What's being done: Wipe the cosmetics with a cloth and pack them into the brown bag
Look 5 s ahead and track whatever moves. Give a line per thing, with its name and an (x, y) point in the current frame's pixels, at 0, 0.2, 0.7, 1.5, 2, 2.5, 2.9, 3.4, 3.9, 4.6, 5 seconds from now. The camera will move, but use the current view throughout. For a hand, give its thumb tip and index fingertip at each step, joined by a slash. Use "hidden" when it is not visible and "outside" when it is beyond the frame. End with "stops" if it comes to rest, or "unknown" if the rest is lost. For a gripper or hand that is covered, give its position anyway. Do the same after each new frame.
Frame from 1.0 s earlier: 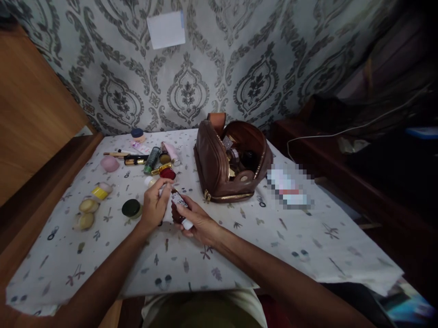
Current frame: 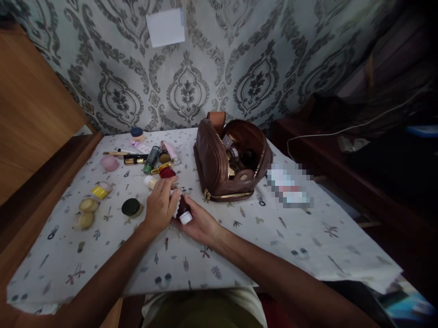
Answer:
dark red bottle with white cap: (183, 210) (188, 207) (183, 206) (178, 203) (179, 195) (180, 191) (181, 194) (188, 203) (210, 212) (269, 146) (247, 158)
white cloth: (176, 205) (184, 204) (171, 203) (166, 208) (166, 210) (169, 210) (171, 210) (170, 223) (186, 232) hidden hidden
left hand: (177, 188)/(179, 179) (191, 201)/(192, 181) (178, 186)/(182, 185) (168, 183)/(167, 183) (166, 181)/(167, 184) unknown
right hand: (179, 192)/(176, 194) (185, 188)/(180, 190) (186, 190)/(176, 197) (183, 188)/(169, 201) (187, 188)/(182, 192) (192, 189)/(186, 184) (191, 187)/(191, 192) (200, 193)/(196, 188) (225, 199)/(216, 195) (297, 144)/(292, 130) (255, 153)/(244, 152)

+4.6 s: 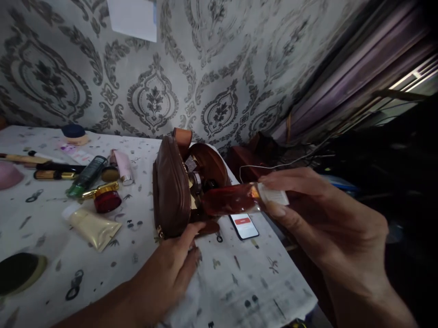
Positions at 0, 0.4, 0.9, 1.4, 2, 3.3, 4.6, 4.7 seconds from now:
dark red bottle with white cap: (236, 199) (208, 199) (206, 203) (208, 206) hidden hidden hidden hidden
left hand: (198, 251)/(207, 224) (191, 253)/(207, 224) (187, 253)/(204, 223) (190, 253)/(206, 229) (189, 253)/(207, 226) (188, 254)/(205, 230) stops
right hand: (266, 203)/(265, 190) (218, 194)/(206, 190) (211, 197)/(217, 209) (210, 197)/(208, 206) (216, 202)/(218, 209) (220, 225)/(217, 229) (201, 194)/(199, 187) (202, 194)/(199, 186)

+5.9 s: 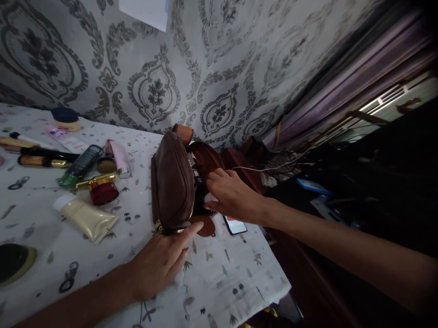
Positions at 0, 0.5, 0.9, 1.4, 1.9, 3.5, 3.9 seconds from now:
brown leather cosmetics bag: (188, 184) (188, 184) (189, 184) (189, 184) (189, 184) (194, 191) (194, 190)
left hand: (184, 249)/(202, 223) (183, 248)/(201, 223) (183, 247)/(202, 223) (184, 247)/(201, 224) (184, 248)/(202, 223) (198, 167)/(198, 171) (204, 168)/(202, 172)
right hand: (207, 203)/(212, 195) (196, 186)/(196, 178) (198, 184)/(201, 180) (201, 196)/(200, 179) (201, 194)/(202, 177) (201, 198)/(200, 182) (199, 199)/(206, 184)

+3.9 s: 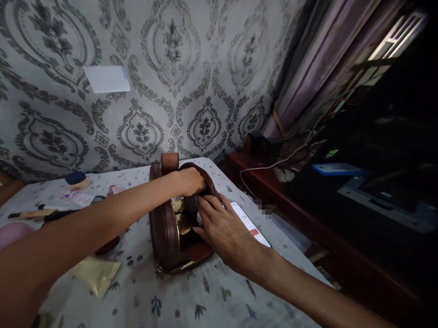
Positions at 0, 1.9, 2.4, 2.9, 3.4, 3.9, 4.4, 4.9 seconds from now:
white cloth: hidden hidden hidden (178, 202) (136, 259) (109, 318) (102, 321) (99, 327)
right hand: (190, 226)/(195, 207) (197, 220)/(196, 219) (199, 221)/(195, 217) (199, 223)/(191, 217) (199, 222)/(197, 222) (190, 216)/(186, 212) (192, 218)/(197, 218) (193, 209)/(195, 212)

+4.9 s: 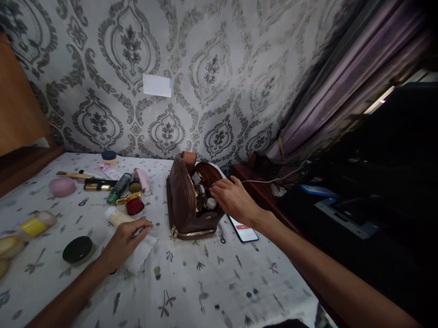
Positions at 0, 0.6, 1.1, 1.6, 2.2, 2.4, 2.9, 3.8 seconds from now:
right hand: (212, 192)/(211, 196) (206, 191)/(205, 192) (212, 193)/(206, 191) (215, 188)/(210, 189) (220, 191)/(210, 190) (219, 191)/(209, 189) (218, 185)/(210, 182) (213, 194)/(206, 193)

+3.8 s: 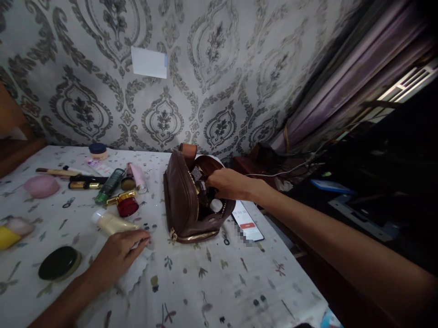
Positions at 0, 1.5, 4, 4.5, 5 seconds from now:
white cloth: (134, 271) (133, 273) (169, 206) (167, 200) (167, 209)
left hand: (147, 239)/(150, 241) (146, 240)/(150, 245) (192, 201)/(196, 195) (191, 207)/(186, 202) unknown
right hand: (215, 193)/(207, 191) (203, 197)/(200, 189) (220, 212)/(212, 200) (220, 212)/(211, 201) (219, 212)/(206, 200)

